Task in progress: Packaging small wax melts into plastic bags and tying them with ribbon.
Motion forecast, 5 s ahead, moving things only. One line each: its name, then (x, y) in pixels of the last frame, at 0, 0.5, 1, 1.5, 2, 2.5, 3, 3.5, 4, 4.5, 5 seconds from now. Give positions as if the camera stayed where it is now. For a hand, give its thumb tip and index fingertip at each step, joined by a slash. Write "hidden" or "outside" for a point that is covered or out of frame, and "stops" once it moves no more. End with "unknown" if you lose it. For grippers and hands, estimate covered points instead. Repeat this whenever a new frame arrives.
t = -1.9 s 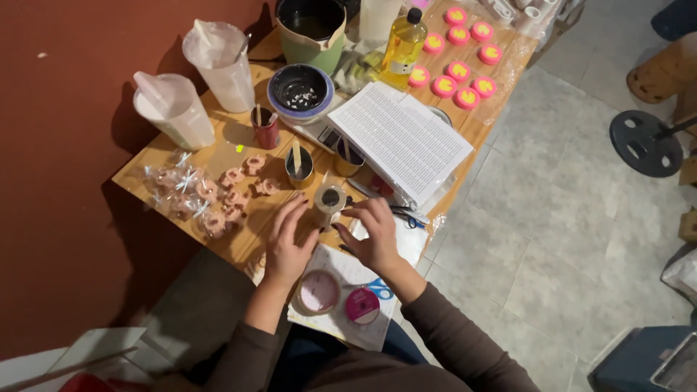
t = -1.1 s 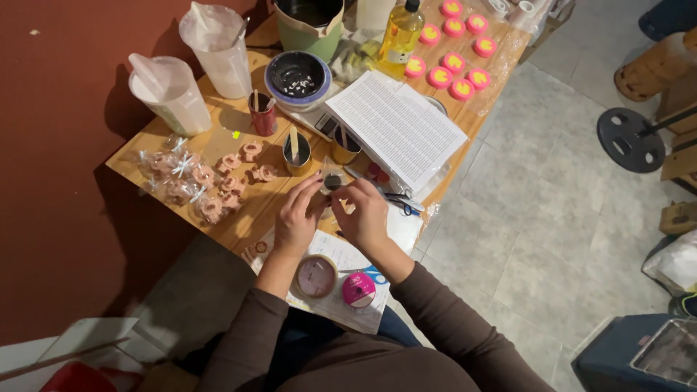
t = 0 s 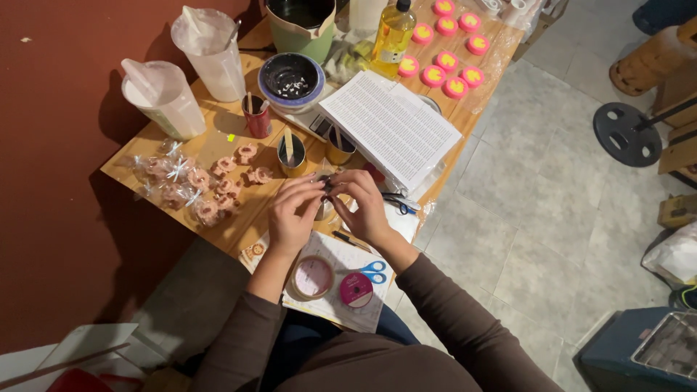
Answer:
roll of clear tape: (311, 278) (311, 278) (311, 278) (311, 278) (311, 278) (311, 278) (311, 278) (325, 265) (323, 266) (320, 265) (316, 261)
left hand: (319, 196)/(321, 190) (323, 195)/(322, 190) (314, 169)/(313, 156) (323, 166)/(318, 156) (335, 208)/(320, 183) (337, 214)/(327, 184) (339, 217)/(324, 191) (326, 301)/(326, 285) (330, 295)/(330, 279) (329, 295)/(330, 280) (326, 287)/(322, 283)
right hand: (333, 199)/(335, 193) (335, 197)/(336, 190) (347, 169)/(343, 159) (339, 165)/(340, 161) (357, 195)/(354, 173) (338, 196)/(342, 191) (366, 183)/(365, 182) (406, 282)/(405, 284) (358, 279)/(351, 259) (348, 276)/(342, 265) (346, 263)/(344, 256)

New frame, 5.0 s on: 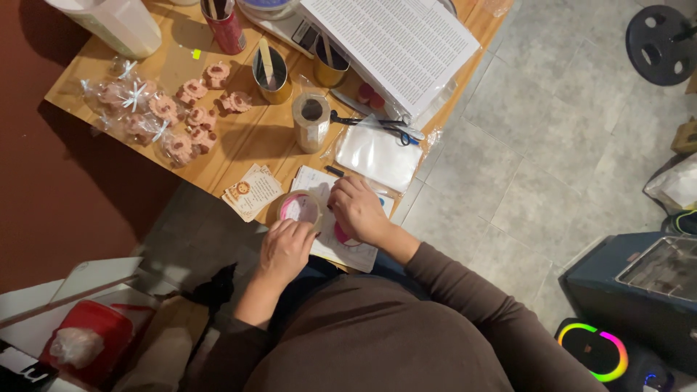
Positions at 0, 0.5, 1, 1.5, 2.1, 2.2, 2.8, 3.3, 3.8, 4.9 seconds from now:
roll of clear tape: (300, 211) (285, 222) (283, 217) (284, 235) (275, 237) (277, 237) (278, 237) (276, 237) (300, 192) (304, 198)
blue-handled scissors: (380, 203) (372, 205) (366, 207) (380, 217) (362, 261) (358, 256) (353, 249) (370, 242) (405, 211) (370, 249)
left hand: (314, 234)/(310, 230) (310, 216)/(309, 211) (309, 213)/(309, 210) (306, 213)/(305, 210) (321, 226)/(317, 231) (322, 227)/(318, 232) (321, 233)/(317, 237) (320, 233)/(315, 238) (326, 212)/(328, 198) (339, 237)/(337, 234)
right hand: (335, 210)/(332, 203) (348, 213)/(345, 206) (382, 217)/(378, 208) (392, 224)/(392, 216) (366, 289)/(358, 271) (362, 283)/(353, 266) (356, 277)/(357, 268) (370, 256)/(370, 256) (404, 226)/(408, 230) (388, 264)/(396, 249)

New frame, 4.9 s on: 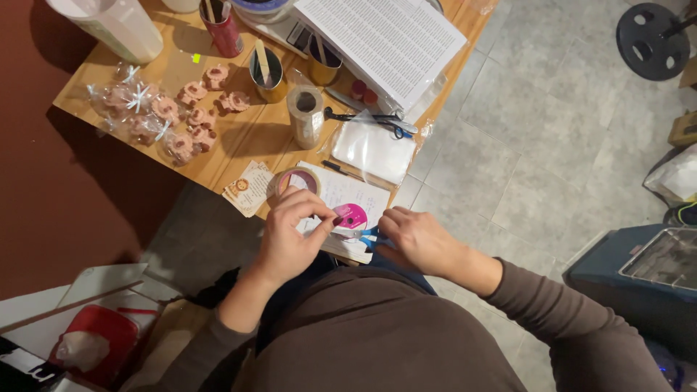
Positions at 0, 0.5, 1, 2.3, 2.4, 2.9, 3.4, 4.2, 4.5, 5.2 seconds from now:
blue-handled scissors: (364, 234) (377, 196) (370, 201) stops
left hand: (331, 219)/(329, 216) (306, 201)/(300, 197) (313, 195)/(310, 192) (300, 116)/(298, 106) (302, 117)/(299, 107) (301, 109)/(290, 106) (305, 113)/(305, 95) (301, 107)/(298, 94) stops
right hand: (380, 248)/(388, 232) (388, 213)/(395, 203) (352, 184)/(345, 176) (317, 115)/(319, 69) (322, 115)/(325, 73) (321, 112)/(337, 62) (317, 97)/(320, 52) (319, 104)/(317, 55) (321, 104)/(320, 60) (318, 113)/(313, 68)

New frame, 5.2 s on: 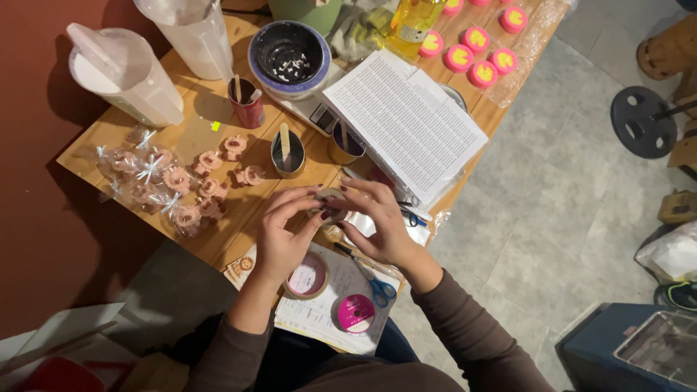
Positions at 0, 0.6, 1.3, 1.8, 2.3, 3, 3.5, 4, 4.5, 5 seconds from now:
left hand: (322, 215)/(320, 204) (324, 216)/(321, 204) (323, 215)/(322, 203) (319, 228)/(321, 215) (310, 229)/(319, 216) (312, 229)/(321, 218) (313, 217)/(315, 195) (329, 196)/(333, 185) stops
right hand: (340, 222)/(344, 188) (351, 206)/(348, 205) (370, 185)/(366, 187) (343, 212)/(357, 167) (353, 207)/(350, 209) (342, 203)/(343, 207) (339, 211)/(346, 209) (334, 212)/(360, 189) (341, 201)/(354, 191) (353, 225)/(374, 191)

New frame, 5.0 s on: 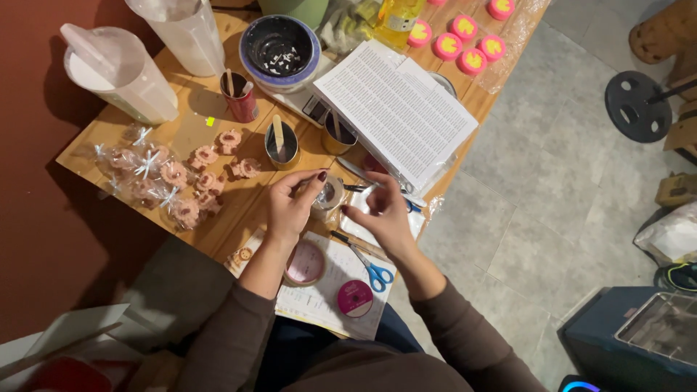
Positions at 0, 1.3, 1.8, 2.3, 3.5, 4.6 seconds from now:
clear plastic bag: (327, 192) (332, 231) stops
black wick trimmer scissors: (365, 191) (365, 191) (365, 191) (365, 191) (382, 207) (383, 336)
thin pale ribbon piece: hidden (339, 322) (336, 344) (305, 372) (293, 333) (322, 318)
left hand: (321, 180)/(323, 171) (311, 324)/(310, 319) (322, 323)/(328, 316) (331, 332)/(340, 320) (290, 337)/(301, 338) (326, 309)/(345, 291)
right hand: (345, 212)/(365, 178) (373, 324)/(373, 317) (426, 356)/(427, 358) (395, 256)/(393, 251) (411, 220)/(418, 217) (414, 340)/(409, 348)

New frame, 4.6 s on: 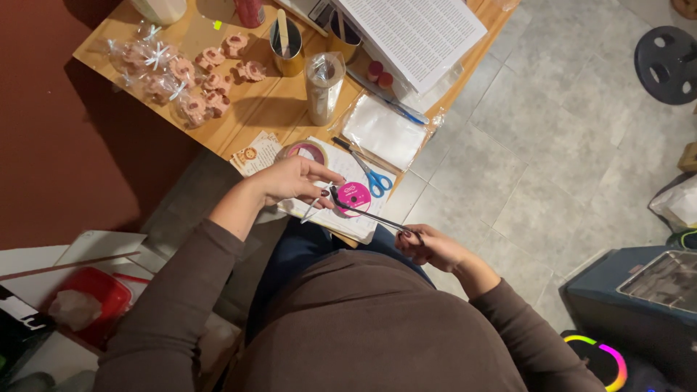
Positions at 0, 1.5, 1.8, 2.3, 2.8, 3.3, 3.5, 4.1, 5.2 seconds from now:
beige cylindrical candle with dark top: (323, 89) (323, 89) (323, 89) (323, 89) (323, 89) (323, 89) (323, 89) (332, 84) (304, 42)
clear plastic bag: (325, 82) (325, 82) (325, 82) (325, 82) (322, 74) (333, 82) (334, 77) outside (293, 207)
black wick trimmer scissors: (372, 217) (371, 122) stops
thin pale ribbon piece: (316, 204) hidden (324, 184) hidden hidden hidden hidden hidden hidden
left hand: (319, 194)/(339, 182) (302, 231)/(327, 207) (323, 173)/(323, 138) (308, 120)/(288, 84) (333, 95)/(320, 41) (317, 87)/(314, 83) (315, 76)/(311, 74) (251, 21)/(249, 6) (252, 182)/(302, 175)
right hand: (405, 233)/(401, 246) (390, 149)/(398, 144) (340, 217)/(327, 206) (367, 160)/(378, 143) (371, 176)/(378, 150) (367, 183)/(373, 160) (367, 187)/(371, 163) (320, 115)/(332, 76) (306, 194)/(301, 182)

